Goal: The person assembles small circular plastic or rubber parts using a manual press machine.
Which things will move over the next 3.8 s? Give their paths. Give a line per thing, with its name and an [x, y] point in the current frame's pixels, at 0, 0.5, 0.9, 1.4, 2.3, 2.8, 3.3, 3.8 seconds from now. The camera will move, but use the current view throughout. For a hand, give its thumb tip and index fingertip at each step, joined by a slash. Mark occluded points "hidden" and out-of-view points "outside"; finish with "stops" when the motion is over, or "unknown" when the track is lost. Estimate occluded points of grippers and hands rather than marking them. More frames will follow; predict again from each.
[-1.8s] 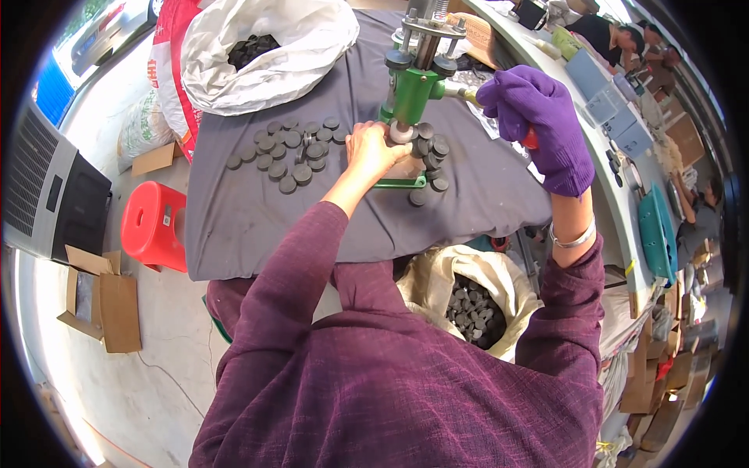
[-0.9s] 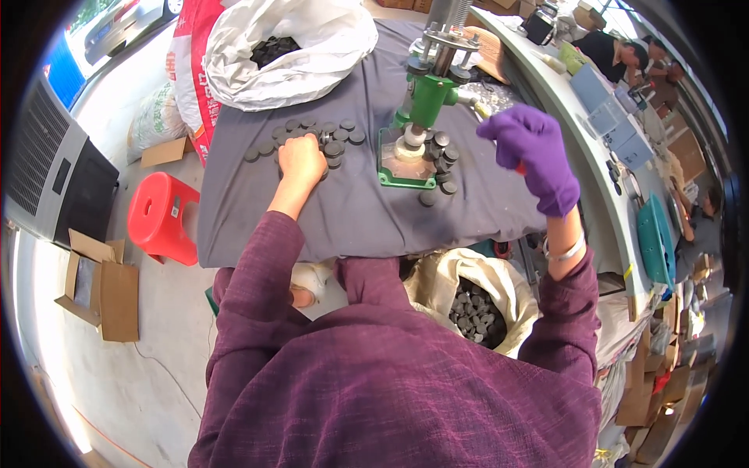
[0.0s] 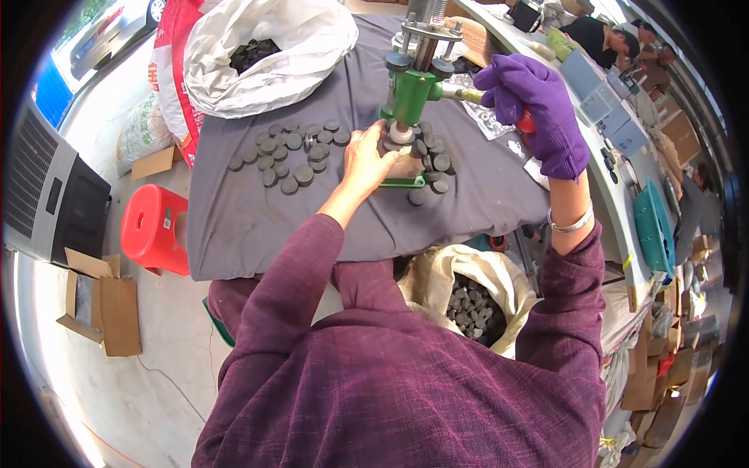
press lever with red knob: [474, 96] [468, 105] [466, 125] [473, 95] [470, 99] [466, 124] [470, 97] [467, 96]
dark grey round disc: [304, 174] [304, 174] hidden hidden [391, 141] hidden hidden hidden
dark grey round disc: [289, 185] [289, 185] [289, 185] [289, 185] [289, 185] [289, 185] [336, 165] [388, 147]
left hand: [394, 153]/[383, 120] [404, 149]/[384, 116] [338, 154]/[332, 135] [337, 170]/[330, 152] [405, 146]/[377, 111] [345, 154]/[339, 137] [308, 198]/[304, 184] [391, 154]/[379, 120]
right hand: [504, 63]/[483, 71] [476, 134]/[468, 139] [449, 182]/[453, 176] [507, 66]/[485, 67] [498, 91]/[483, 93] [452, 175]/[453, 174] [502, 73]/[482, 72] [498, 68]/[484, 80]

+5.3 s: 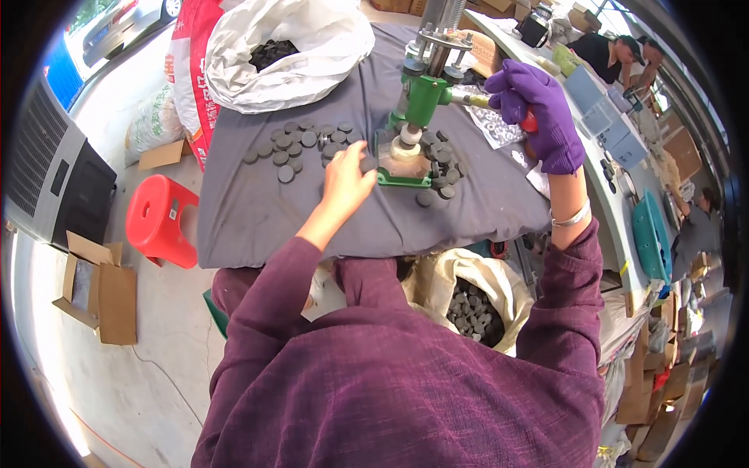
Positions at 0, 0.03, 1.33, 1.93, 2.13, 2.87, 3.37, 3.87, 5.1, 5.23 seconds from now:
press lever with red knob: [480, 102] [479, 101] [478, 126] [477, 99] [479, 101] [471, 127] [455, 93] [483, 97] [475, 126] [469, 126]
dark grey round disc: [331, 150] [331, 150] hidden [392, 148] [399, 144] hidden hidden hidden hidden hidden
dark grey round disc: hidden hidden hidden [331, 164] [331, 164] [331, 164] hidden hidden [397, 133] hidden
left hand: [372, 172]/[364, 147] [377, 169]/[369, 142] [339, 156]/[335, 147] [398, 157]/[380, 122] [409, 152]/[387, 112] [373, 147]/[364, 121] [342, 179]/[339, 170] [352, 182]/[346, 169] [399, 149]/[387, 125] [366, 148]/[357, 127]
right hand: [512, 74]/[493, 68] [512, 73]/[493, 68] [471, 157]/[468, 161] [512, 68]/[495, 76] [512, 82]/[493, 81] [461, 172]/[458, 176] [496, 99]/[485, 103] [515, 64]/[501, 69] [462, 173]/[464, 174] [458, 172]/[457, 172]

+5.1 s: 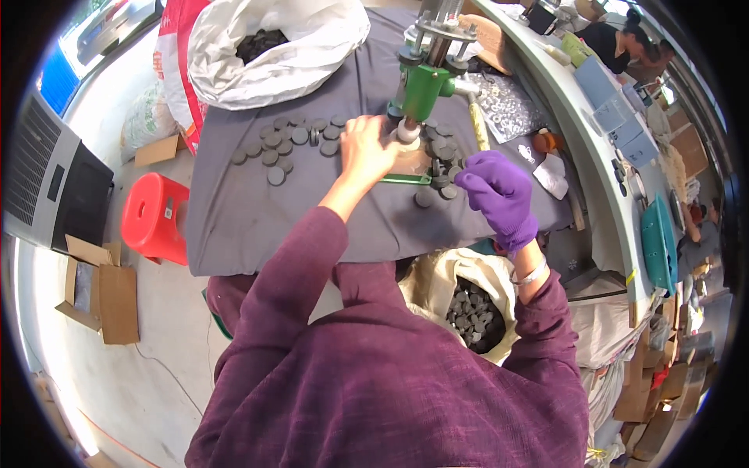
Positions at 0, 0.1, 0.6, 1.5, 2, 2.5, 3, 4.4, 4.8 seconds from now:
press lever with red knob: [479, 125] [472, 126] [482, 96] [481, 96] [485, 95] [484, 94] [474, 97] [494, 81] [494, 81]
dark grey round disc: hidden hidden hidden [338, 179] [347, 162] [392, 138] [388, 139] [395, 134] [367, 151]
left hand: [395, 145]/[382, 119] [359, 144]/[350, 121] [333, 151]/[331, 142] [332, 183]/[331, 165] [347, 170]/[343, 148] [395, 148]/[385, 111] [400, 149]/[378, 109] [404, 144]/[390, 109] [371, 149]/[361, 120]
right hand: [463, 179]/[465, 179] [459, 178]/[458, 178] [511, 68]/[494, 76] [522, 64]/[498, 61] [523, 67]/[499, 56] [520, 65]/[496, 60] [497, 115]/[483, 111] [514, 9]/[493, 19] [517, 12]/[492, 5]

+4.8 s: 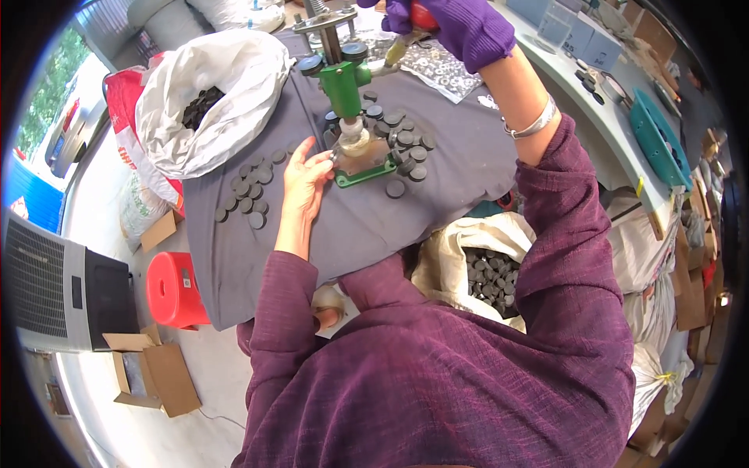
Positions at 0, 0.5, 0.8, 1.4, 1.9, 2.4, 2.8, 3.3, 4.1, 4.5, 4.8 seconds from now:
left hand: [330, 161]/[314, 138] [333, 179]/[330, 148] [328, 181]/[326, 148] [352, 465]/[519, 361] outside/[611, 338] outside/[626, 401] outside/[632, 399] outside/[598, 438] outside/[645, 415] outside/[569, 431] outside/[574, 433]
right hand: outside outside outside outside outside/[359, 3] outside outside outside unknown

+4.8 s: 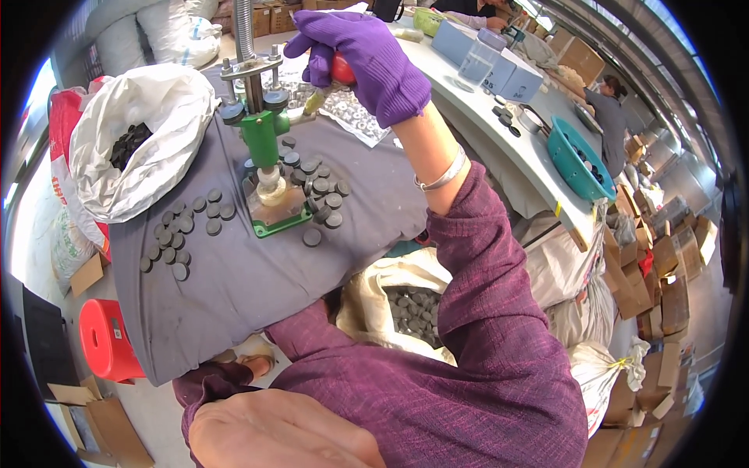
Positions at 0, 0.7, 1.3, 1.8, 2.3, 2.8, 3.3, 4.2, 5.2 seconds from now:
press lever with red knob: [316, 101] [321, 103] [309, 102] [317, 86] [311, 72] stops
dark grey round disc: hidden hidden hidden [292, 298] [253, 294] [248, 292] [246, 296] hidden hidden
left hand: outside/[487, 462] outside/[491, 453] outside [295, 329]/[232, 217] [261, 318]/[198, 227] [251, 308]/[205, 228] [249, 304]/[223, 237] [270, 276]/[264, 261] [286, 274]/[284, 259]
right hand: [306, 19]/[293, 44] [311, 23]/[294, 32] [304, 23]/[285, 29] outside/[293, 13] outside [263, 303]/[227, 279] [257, 308]/[230, 287] [382, 265]/[384, 259] [316, 191]/[310, 183]

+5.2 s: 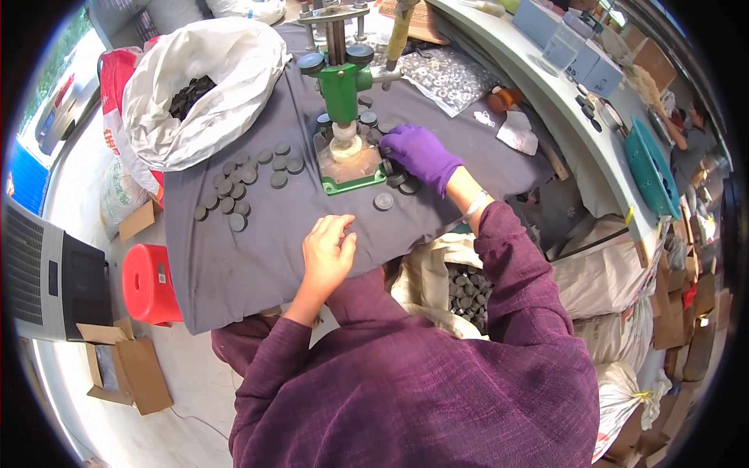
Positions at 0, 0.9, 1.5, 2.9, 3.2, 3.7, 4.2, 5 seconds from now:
dark grey round disc: [387, 151] [380, 204] [381, 261] hidden hidden outside [345, 274] [404, 244]
left hand: [351, 236]/[351, 221] [379, 225]/[365, 213] [390, 283]/[365, 282] outside outside [340, 454]/[346, 445] [351, 276]/[347, 254] [374, 250]/[369, 234]
right hand: [392, 154]/[385, 146] [390, 198]/[376, 187] [386, 265]/[370, 250] [380, 250]/[368, 227] [380, 247]/[368, 228] [385, 249]/[369, 230] [362, 301]/[350, 256] [417, 238]/[391, 229]

